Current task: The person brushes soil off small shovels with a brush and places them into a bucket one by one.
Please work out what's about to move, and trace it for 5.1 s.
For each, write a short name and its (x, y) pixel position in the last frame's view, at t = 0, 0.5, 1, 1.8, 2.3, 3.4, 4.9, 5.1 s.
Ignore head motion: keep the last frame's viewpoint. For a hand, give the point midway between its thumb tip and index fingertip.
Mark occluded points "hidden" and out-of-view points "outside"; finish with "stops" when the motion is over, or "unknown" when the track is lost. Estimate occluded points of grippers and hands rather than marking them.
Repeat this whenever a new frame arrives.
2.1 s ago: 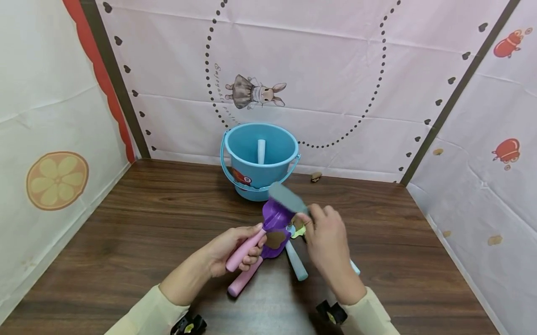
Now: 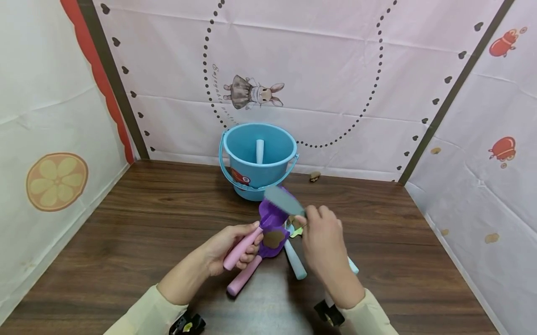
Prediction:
grey-green brush: (289, 204) (304, 197) (296, 200) (310, 193) (312, 192) (316, 190) (311, 192) (311, 192)
purple shovel with pink handle: (259, 229) (260, 230) (260, 231) (260, 228) (260, 208) (257, 147) (258, 153) (258, 153)
left hand: (248, 232) (248, 233) (249, 234) (248, 232) (249, 212) (238, 147) (234, 181) (230, 187)
right hand: (289, 218) (299, 212) (293, 215) (308, 207) stops

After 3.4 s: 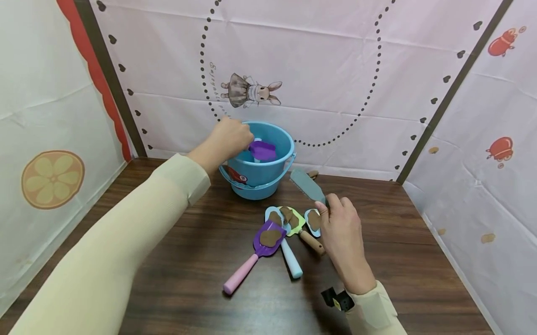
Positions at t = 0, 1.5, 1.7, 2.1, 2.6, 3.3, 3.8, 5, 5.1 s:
grey-green brush: (312, 190) (308, 191) (307, 191) (308, 192) (307, 192) (304, 192) (302, 194) (287, 201) (286, 202)
purple shovel with pink handle: (255, 257) (255, 257) (255, 257) (255, 257) (255, 257) (255, 257) (255, 257) (237, 216) (235, 212)
left hand: (235, 145) (231, 180) (226, 186) (227, 189) (231, 194) (244, 233) (244, 258) (225, 217) (223, 212)
right hand: (309, 204) (305, 205) (305, 205) (305, 205) (305, 206) (302, 208) (301, 209) (287, 216) (286, 217)

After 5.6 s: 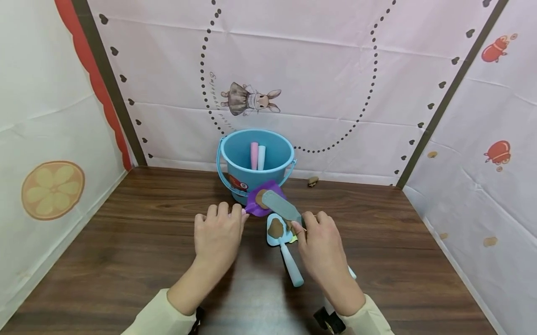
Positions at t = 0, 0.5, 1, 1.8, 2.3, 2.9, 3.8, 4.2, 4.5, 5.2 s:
grey-green brush: (286, 208) (271, 212) (262, 211) (287, 197) (271, 208) (264, 212) (272, 207) (303, 190) (263, 211) (266, 209)
right hand: (286, 223) (273, 227) (263, 227) (285, 213) (274, 222) (268, 227) (273, 223) (298, 207) (269, 226) (272, 225)

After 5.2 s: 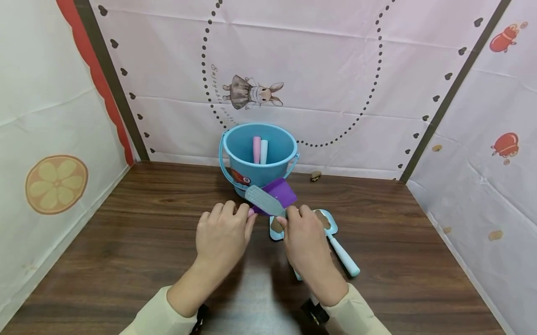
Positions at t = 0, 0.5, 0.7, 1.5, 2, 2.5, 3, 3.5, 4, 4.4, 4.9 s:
grey-green brush: (269, 204) (298, 188) (264, 208) (313, 185) (311, 186) (299, 187) (268, 205) (295, 188) (271, 205) (299, 188) (272, 203)
purple shovel with pink handle: (253, 210) (251, 211) (250, 210) (248, 208) (249, 210) (254, 212) (258, 214) (261, 220) (260, 217) (264, 223) (265, 219)
left hand: (239, 212) (237, 212) (236, 211) (235, 209) (236, 214) (245, 214) (248, 216) (252, 220) stops
right hand: (275, 220) (294, 206) (271, 223) (312, 202) (311, 202) (299, 201) (269, 219) (292, 204) (275, 219) (296, 203) (276, 216)

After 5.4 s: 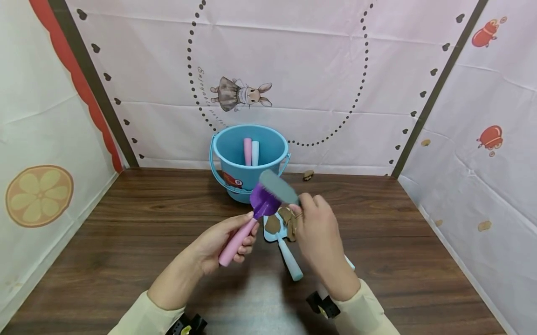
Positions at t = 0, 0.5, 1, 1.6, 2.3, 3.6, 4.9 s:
grey-green brush: (284, 191) (292, 187) (272, 199) (262, 208) (263, 209) (301, 186) (306, 183)
purple shovel with pink handle: (253, 220) (255, 223) (253, 220) (251, 221) (251, 221) (255, 225) (240, 154)
left hand: (244, 221) (245, 225) (241, 222) (240, 223) (241, 224) (244, 227) (223, 158)
right hand: (283, 207) (289, 202) (275, 214) (268, 221) (268, 224) (301, 202) (306, 199)

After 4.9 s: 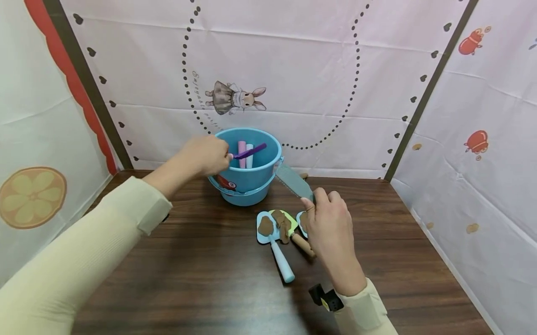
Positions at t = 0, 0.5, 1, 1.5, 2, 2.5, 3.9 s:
left hand: (217, 160) (219, 159) (219, 160) (217, 157) (218, 161) (202, 184) (274, 261)

